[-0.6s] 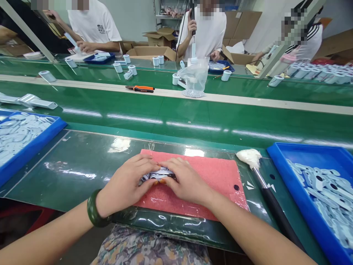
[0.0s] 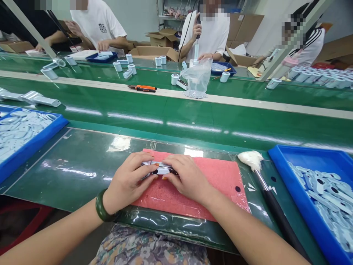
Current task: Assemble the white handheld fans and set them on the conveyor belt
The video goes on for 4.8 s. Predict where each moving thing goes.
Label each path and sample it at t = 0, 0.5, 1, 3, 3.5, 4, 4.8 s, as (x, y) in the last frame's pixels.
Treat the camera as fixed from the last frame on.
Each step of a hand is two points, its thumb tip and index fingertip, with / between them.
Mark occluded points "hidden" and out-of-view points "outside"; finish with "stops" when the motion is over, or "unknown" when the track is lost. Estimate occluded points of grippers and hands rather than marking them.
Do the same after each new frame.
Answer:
white handheld fan body: (157, 169) (151, 169) (151, 173) hidden hidden hidden (183, 177)
pale blue cover plate with black oval: (162, 169) (159, 169) (158, 173) hidden hidden hidden (184, 177)
slim dark metal pry tool: hidden hidden hidden outside outside (241, 180) (206, 191)
right hand: (162, 174)/(161, 165) (163, 170)/(161, 169) (162, 175)/(161, 173) outside outside (246, 180)/(226, 179) (198, 182)/(195, 187)

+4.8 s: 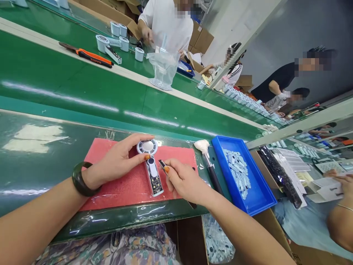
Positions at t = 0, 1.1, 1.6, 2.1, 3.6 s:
white handheld fan body: (151, 166) (154, 162) (134, 166) hidden (139, 168)
pale blue cover plate with black oval: (152, 167) (159, 164) (139, 170) hidden (144, 175)
slim dark metal pry tool: (172, 177) (174, 169) (169, 170) (148, 178) (154, 175)
left hand: (152, 153)/(154, 139) (158, 162)/(143, 136) (139, 163)/(143, 162) unknown
right hand: (165, 170)/(162, 174) (155, 179)/(166, 155) (169, 170)/(155, 166) (146, 181)/(147, 190) (150, 179)/(156, 188)

